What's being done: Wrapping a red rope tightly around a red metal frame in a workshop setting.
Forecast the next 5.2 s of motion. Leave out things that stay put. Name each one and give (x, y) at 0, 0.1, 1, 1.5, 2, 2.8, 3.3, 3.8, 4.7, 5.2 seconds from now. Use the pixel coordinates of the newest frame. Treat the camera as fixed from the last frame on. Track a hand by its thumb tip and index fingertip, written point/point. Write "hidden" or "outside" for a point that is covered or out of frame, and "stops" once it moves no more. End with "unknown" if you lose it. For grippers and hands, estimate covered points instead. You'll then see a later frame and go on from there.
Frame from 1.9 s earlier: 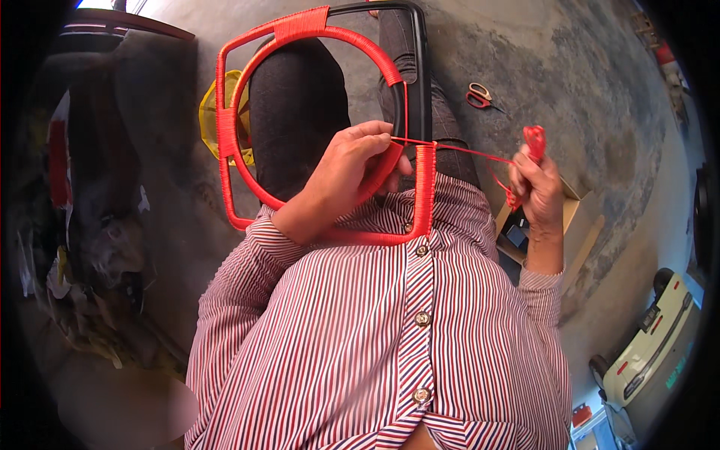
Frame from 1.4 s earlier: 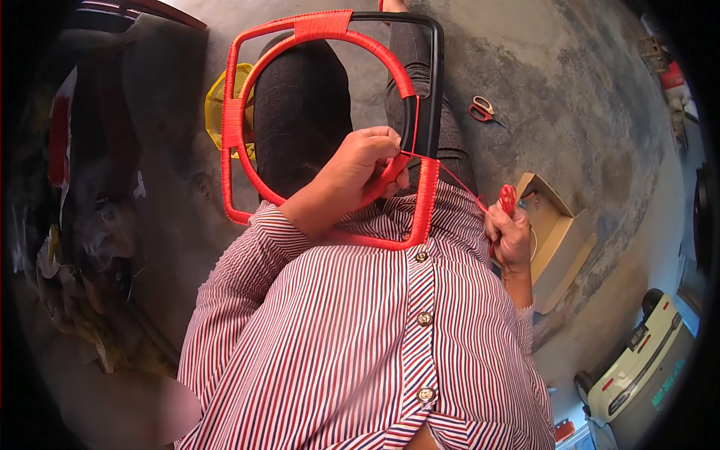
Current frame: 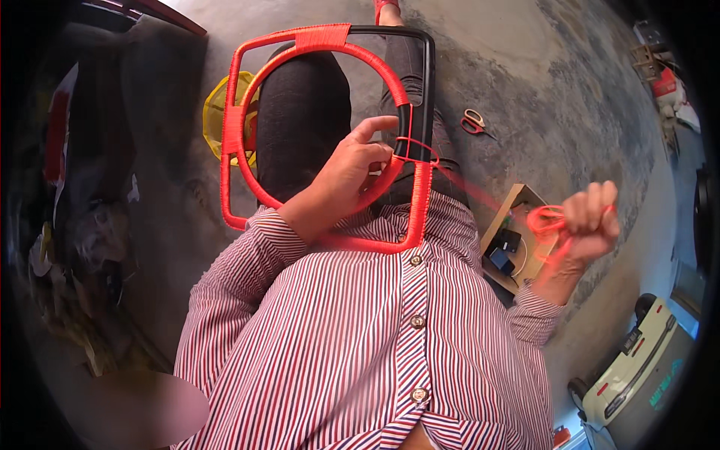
red rope bundle: (558, 223) (567, 195) (604, 225) (446, 178) (392, 138) (575, 197) (500, 186) (497, 197) (455, 126) (420, 124)
left hand: (390, 151)/(399, 138) (390, 152)/(399, 138) (396, 145)/(402, 150) (395, 145)/(403, 148) (380, 135)/(383, 150) (392, 133)/(405, 131) (398, 141)/(412, 146) (397, 156)/(397, 163) (381, 131)/(394, 131) (397, 153)/(398, 146)
right hand: (592, 215)/(592, 214) (581, 179)/(581, 163) (641, 216)/(636, 207) (440, 213)/(430, 187) (435, 147)/(440, 130) (596, 181)/(588, 178) (492, 183)/(495, 199) (487, 194)/(488, 211) (472, 138)/(466, 127) (434, 165)/(439, 152)

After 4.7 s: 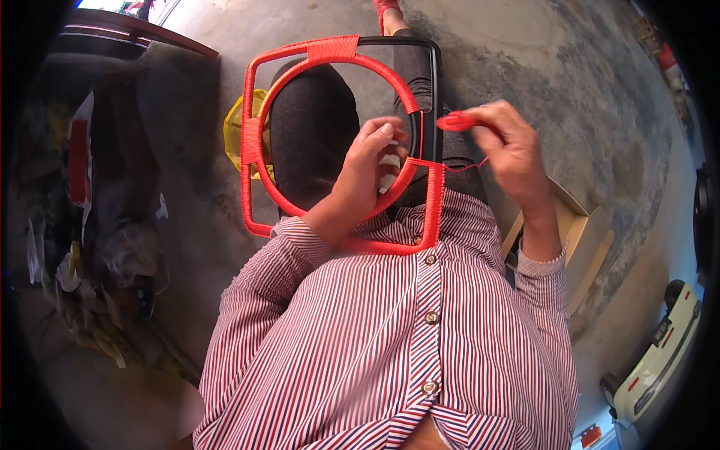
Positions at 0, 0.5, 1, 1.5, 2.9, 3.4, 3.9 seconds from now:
red rope bundle: (461, 121) (429, 123) (550, 212) (479, 170) (410, 155) (459, 140) (579, 162)
left hand: (391, 134)/(405, 133) (410, 154)/(411, 147) (408, 152)/(415, 136) (421, 158)/(421, 149) (409, 146)/(414, 154) (391, 136)/(400, 144) (403, 133)/(417, 126)
right hand: (479, 132)/(472, 122) (447, 163)/(451, 149) (579, 207)/(576, 202) (489, 147)/(487, 139) (448, 150)/(449, 137) (471, 152)/(478, 142) (588, 148)/(580, 139)

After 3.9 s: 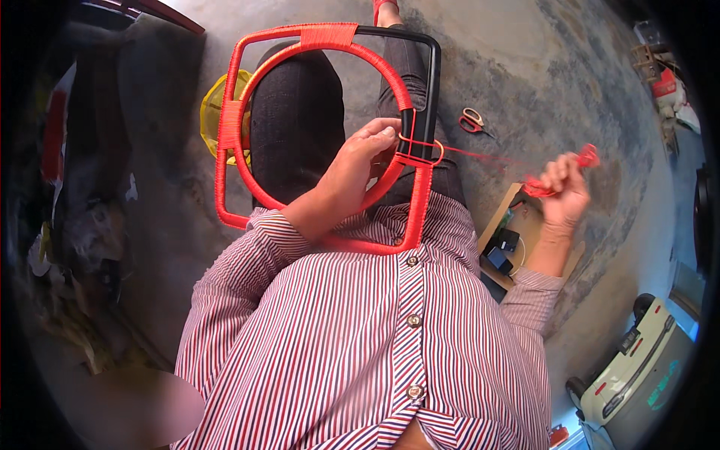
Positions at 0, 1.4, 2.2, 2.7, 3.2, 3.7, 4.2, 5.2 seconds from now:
red rope bundle: (560, 175) (387, 128) (488, 168) (514, 170) (489, 173) (576, 205) (389, 143) (526, 165)
left hand: (389, 132)/(402, 125) (388, 133)/(387, 112) (389, 146)/(395, 138) (398, 153)/(401, 143) (398, 152)/(397, 147) (389, 142)/(397, 137) (384, 139)/(390, 145) (390, 131)/(407, 126)
right hand: (571, 163)/(564, 154) (416, 136)/(405, 120) (509, 176)/(508, 175) (510, 153)/(507, 146) (497, 160)/(496, 148) (580, 210)/(581, 192) (429, 160)/(429, 150) (534, 154)/(524, 137)

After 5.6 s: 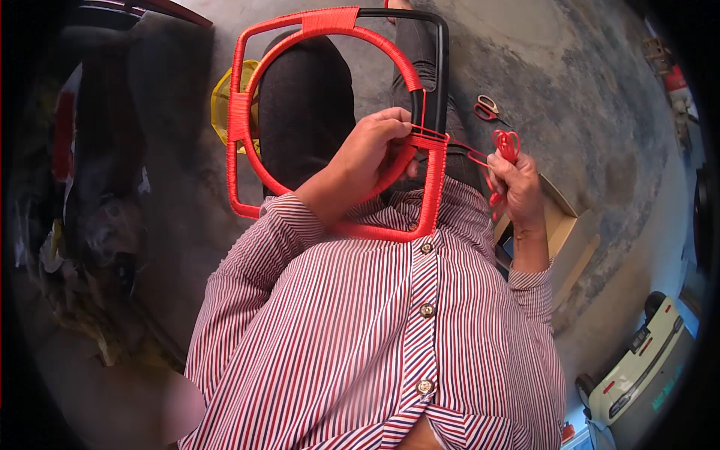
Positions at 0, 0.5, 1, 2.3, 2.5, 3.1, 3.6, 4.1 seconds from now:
red rope bundle: (505, 160) (496, 172) (410, 122) (480, 139) (496, 151) (581, 185) (468, 126) (471, 132)
left hand: (405, 132)/(418, 132) (409, 139)/(412, 144) (402, 120)/(401, 105) (419, 142)/(414, 132) (416, 141)/(412, 134) (402, 127)/(409, 123) (404, 127)/(406, 131) (387, 111)/(392, 115)
right hand: (494, 151)/(497, 169) (486, 164)/(486, 176) (428, 115)/(416, 96) (472, 130)/(474, 125) (485, 145)/(491, 135) (595, 188)/(590, 172) (439, 144)/(444, 126) (492, 139)/(499, 139)

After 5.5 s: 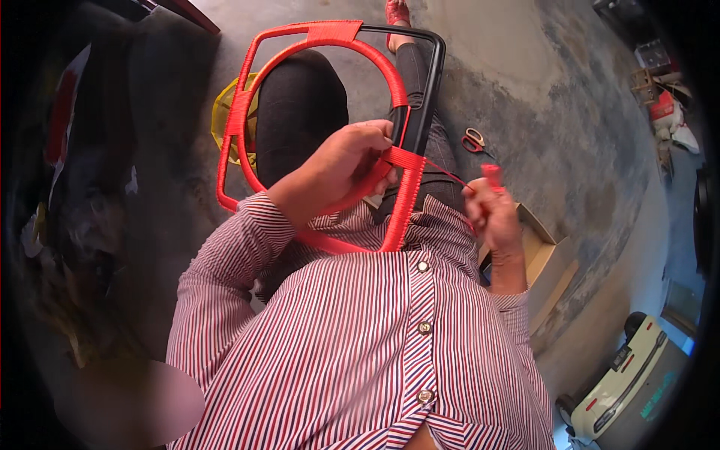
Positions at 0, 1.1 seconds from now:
red rope bundle: (488, 189) (430, 127)
left hand: (384, 145)/(398, 151) (403, 140)/(402, 122)
right hand: (480, 182)/(468, 194) (437, 132)/(450, 103)

